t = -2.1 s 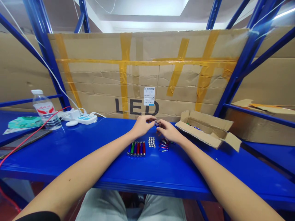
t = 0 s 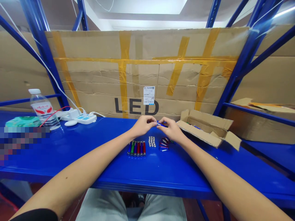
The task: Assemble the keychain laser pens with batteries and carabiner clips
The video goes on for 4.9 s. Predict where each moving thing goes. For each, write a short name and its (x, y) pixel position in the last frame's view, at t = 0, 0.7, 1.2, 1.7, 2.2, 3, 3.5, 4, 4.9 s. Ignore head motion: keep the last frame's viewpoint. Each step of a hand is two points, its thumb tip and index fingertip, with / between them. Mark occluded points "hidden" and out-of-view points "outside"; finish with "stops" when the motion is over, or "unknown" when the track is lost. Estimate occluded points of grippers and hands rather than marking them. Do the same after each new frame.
blue laser pen: hidden hidden (166, 121) (165, 121) (164, 120) (157, 122) stops
silver end cap: hidden hidden hidden hidden (142, 126) (154, 122) stops
left hand: (157, 124)/(157, 125) (157, 119)/(158, 120) (209, 121)/(213, 124) (189, 108)/(195, 111) (143, 129)/(144, 128) (152, 122)/(155, 122) (153, 122)/(153, 120) (153, 122)/(154, 121) (153, 123)/(152, 123)
right hand: (157, 126)/(159, 126) (161, 122)/(160, 126) (164, 118)/(163, 121) (169, 114)/(168, 119) (161, 121)/(161, 121) (157, 125)/(154, 122) (156, 123)/(156, 126) stops

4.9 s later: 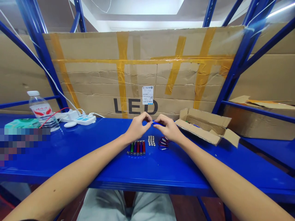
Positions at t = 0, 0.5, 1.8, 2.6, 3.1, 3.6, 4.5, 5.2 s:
small open cardboard box: (205, 126) (205, 126) (209, 127) (204, 124) (189, 120) (190, 125) stops
blue laser pen: hidden hidden (166, 122) (167, 123) (165, 123) (162, 123) (158, 122) (154, 123)
left hand: (151, 122)/(151, 122) (153, 125)/(155, 127) (209, 130)/(215, 130) (211, 133)/(210, 130) (201, 131)/(201, 128) (189, 110)/(188, 109) (148, 121)/(149, 121) (150, 120)/(151, 123)
right hand: (154, 125)/(156, 125) (156, 126)/(156, 130) (163, 117)/(164, 119) (163, 117)/(164, 120) (162, 117)/(162, 120) (162, 114)/(160, 120) (156, 122)/(154, 122) (152, 123)/(153, 124)

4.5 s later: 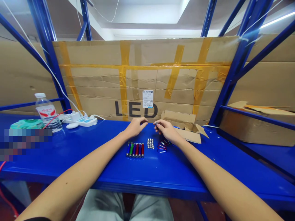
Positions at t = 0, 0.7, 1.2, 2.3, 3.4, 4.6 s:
silver end cap: (147, 122) (150, 124) (151, 126) (153, 128) hidden hidden
left hand: (148, 124)/(149, 123) (149, 123)/(150, 126) (152, 125)/(151, 126) (153, 128)/(155, 129) (188, 114)/(190, 116) (147, 121)/(147, 117)
right hand: (155, 125)/(154, 125) (152, 126)/(152, 126) (153, 127)/(153, 128) (153, 127)/(159, 133) unknown

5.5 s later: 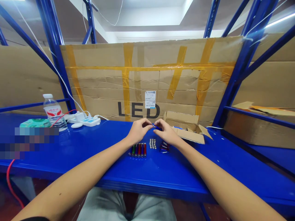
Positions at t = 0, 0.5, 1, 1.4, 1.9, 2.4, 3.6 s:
blue laser pen: (155, 126) (156, 126) (157, 127) (155, 128) (155, 128) (156, 128) (158, 133)
left hand: (153, 126)/(153, 127) (153, 127)/(153, 128) (153, 127)/(155, 128) (152, 128)/(155, 129) (152, 129)/(153, 130) (153, 129)/(154, 130) (154, 130)/(157, 134)
right hand: (154, 129)/(155, 126) (156, 128)/(152, 129) (155, 129)/(156, 129) (154, 130)/(153, 131) (155, 130)/(155, 131) (156, 128)/(156, 133) (155, 131)/(157, 135)

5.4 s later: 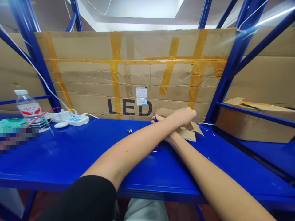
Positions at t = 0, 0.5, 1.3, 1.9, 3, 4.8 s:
blue laser pen: (155, 120) (149, 125) (144, 126) (144, 128) (143, 130) hidden
silver end cap: hidden (129, 130) (141, 125) (141, 128) hidden hidden
right hand: (156, 112)/(156, 118) (149, 120)/(149, 122) (142, 129)/(142, 128) (146, 129)/(144, 129) (144, 129)/(144, 134) (155, 117)/(155, 120)

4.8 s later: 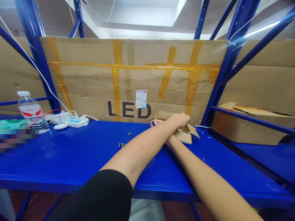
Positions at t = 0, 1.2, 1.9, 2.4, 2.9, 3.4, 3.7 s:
blue laser pen: (153, 123) (149, 129) (147, 127) (143, 129) (141, 128) (142, 129) (143, 129)
silver end cap: (130, 133) (130, 134) (130, 132) (133, 122) (136, 125) (137, 129) (138, 127)
left hand: (183, 124)/(186, 123) (131, 135)/(132, 136) (132, 134)/(134, 134) (135, 123)/(136, 120) (139, 125)/(137, 123) (140, 129)/(140, 127) (140, 128)/(141, 126)
right hand: (154, 119)/(154, 122) (145, 124)/(145, 127) (143, 126)/(143, 128) (141, 130)/(140, 131) stops

